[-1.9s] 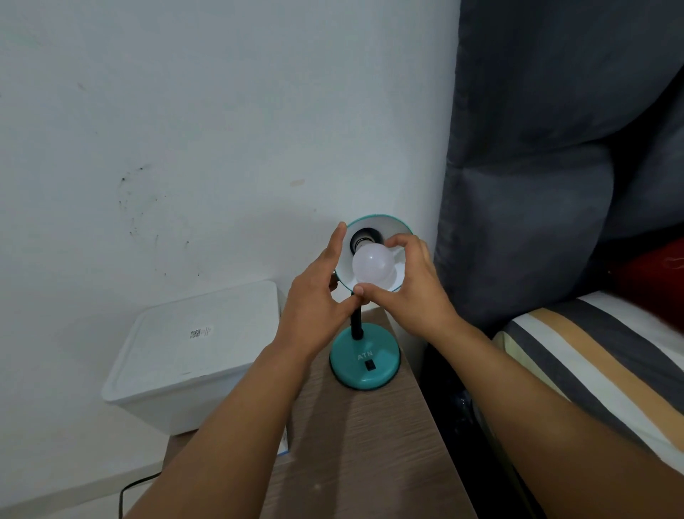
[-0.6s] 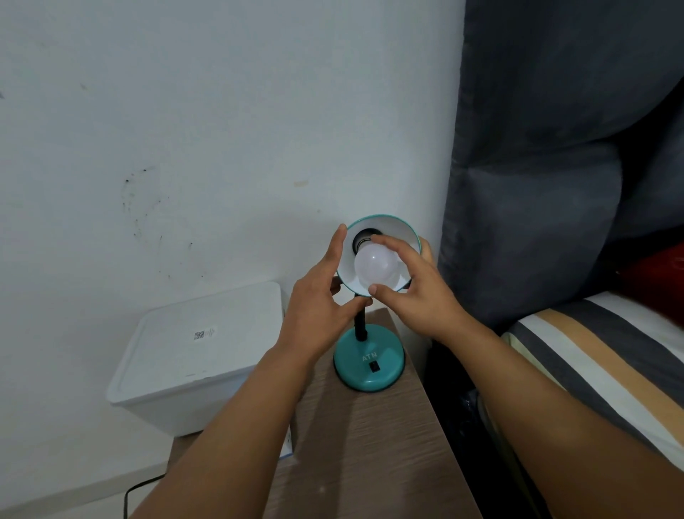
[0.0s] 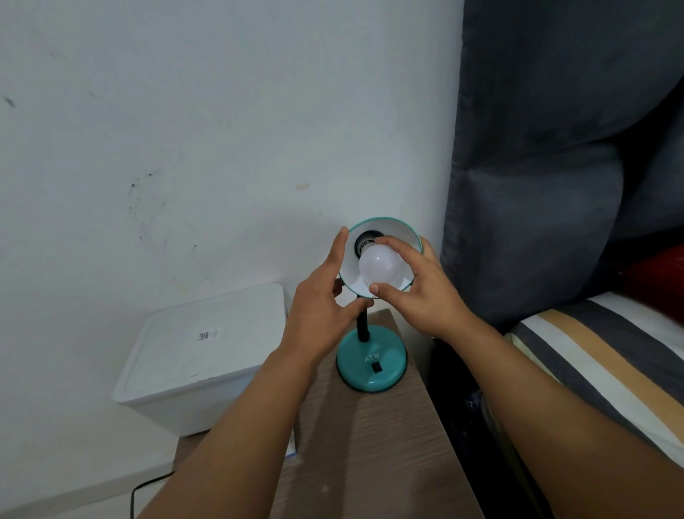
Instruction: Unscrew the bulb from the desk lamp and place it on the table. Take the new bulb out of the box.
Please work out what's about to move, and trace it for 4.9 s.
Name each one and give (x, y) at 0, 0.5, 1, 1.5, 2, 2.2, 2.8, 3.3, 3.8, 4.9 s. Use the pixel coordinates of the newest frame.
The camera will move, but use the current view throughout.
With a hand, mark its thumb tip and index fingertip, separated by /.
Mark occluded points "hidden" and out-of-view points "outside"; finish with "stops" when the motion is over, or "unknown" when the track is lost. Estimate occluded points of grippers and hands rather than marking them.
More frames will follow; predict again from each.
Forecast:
white light bulb: (379, 264) (376, 265) (376, 264) (378, 264) (375, 264) (377, 266) (377, 266) (382, 271) (377, 278) (381, 433)
left hand: (373, 295)/(342, 228) (374, 294)/(342, 226) (373, 294)/(341, 226) (374, 294)/(342, 226) (373, 293)/(342, 227) (372, 294)/(342, 227) (374, 293)/(341, 227) (374, 296)/(342, 229) (376, 305)/(334, 229) (374, 473)/(331, 409)
right hand: (370, 284)/(377, 238) (366, 286)/(385, 243) (369, 284)/(380, 241) (371, 287)/(376, 241) (370, 287)/(378, 241) (374, 289)/(377, 235) (370, 290)/(388, 233) (382, 295)/(376, 244) (375, 306)/(381, 251) (385, 457)/(386, 397)

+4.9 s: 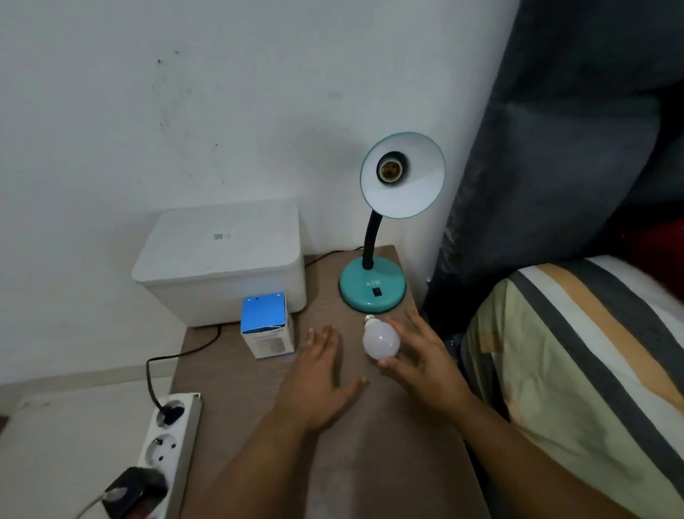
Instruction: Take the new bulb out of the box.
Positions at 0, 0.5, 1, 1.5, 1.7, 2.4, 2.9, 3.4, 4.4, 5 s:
white light bulb: (379, 337) (359, 331) stops
left hand: (366, 371)/(333, 318) (362, 368)/(329, 321) (363, 368)/(331, 321) (333, 396)/(298, 358) (300, 391)/(262, 362) (283, 329)/(231, 318) (287, 334)/(251, 314) (288, 335)/(249, 314) (286, 337)/(245, 319) (290, 345)/(256, 328)
right hand: (378, 360)/(385, 313) (362, 353)/(367, 310) (360, 355)/(375, 309) (362, 376)/(381, 320) (336, 372)/(343, 328) (277, 328)/(278, 305) (272, 304)/(273, 293) (279, 287)/(269, 274) (259, 327)/(269, 296) (249, 327)/(271, 303)

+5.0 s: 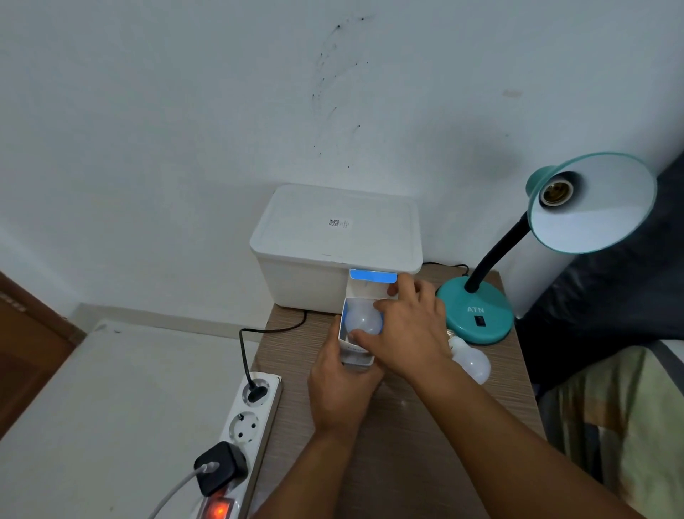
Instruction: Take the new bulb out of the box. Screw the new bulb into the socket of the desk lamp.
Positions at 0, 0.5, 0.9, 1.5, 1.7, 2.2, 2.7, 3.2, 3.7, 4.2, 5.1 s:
white light bulb: (362, 319) (365, 312) (397, 317) (434, 323) (438, 326) (443, 331) (468, 335) (603, 342) (646, 240) (599, 212) (587, 209)
blue and white bulb box: (360, 329) (362, 328) (361, 323) (361, 326) (362, 326) (361, 326) (360, 327) (341, 300) stops
left hand: (388, 357)/(350, 327) (388, 353)/(350, 322) (390, 348)/(353, 319) (379, 349)/(331, 296) (372, 349)/(336, 297) (365, 348)/(351, 310) (362, 351)/(346, 310) (455, 344)/(445, 280) (557, 265)/(573, 143) (564, 251)/(582, 144) (567, 245)/(588, 145)
right hand: (352, 327)/(373, 305) (357, 325)/(376, 303) (392, 335)/(410, 304) (425, 340)/(450, 317) (428, 344)/(454, 320) (430, 347)/(459, 319) (456, 354)/(485, 315) (575, 366)/(634, 333) (610, 267)/(667, 228) (571, 236)/(612, 202) (566, 234)/(601, 185)

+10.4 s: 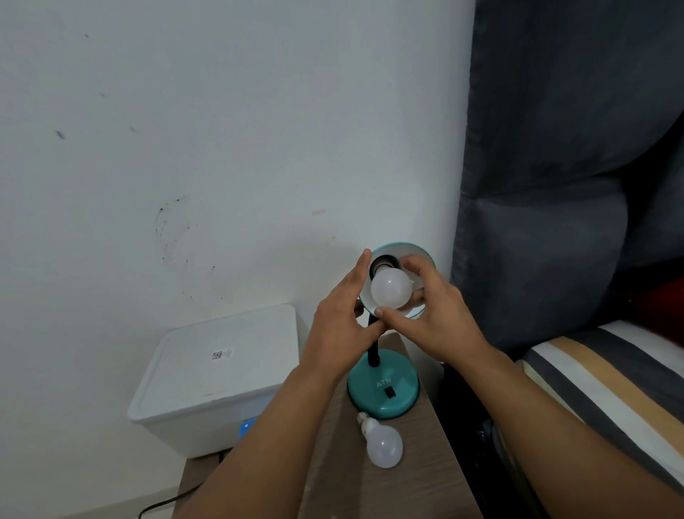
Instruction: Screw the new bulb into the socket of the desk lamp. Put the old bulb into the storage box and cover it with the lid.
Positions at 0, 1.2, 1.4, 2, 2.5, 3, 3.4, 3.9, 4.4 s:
left hand: (394, 317)/(364, 249) (396, 316)/(364, 250) (395, 318)/(365, 250) (394, 319)/(365, 253) (387, 323)/(365, 252) (377, 335)/(345, 271) (304, 362)/(270, 307) (202, 414)/(182, 373) (184, 401)/(131, 373)
right hand: (378, 311)/(396, 262) (376, 303)/(402, 270) (375, 301)/(405, 276) (376, 285)/(408, 284) (375, 293)/(405, 267) (392, 300)/(412, 261) (347, 341)/(361, 288) (283, 392)/(290, 342) (259, 394)/(301, 325)

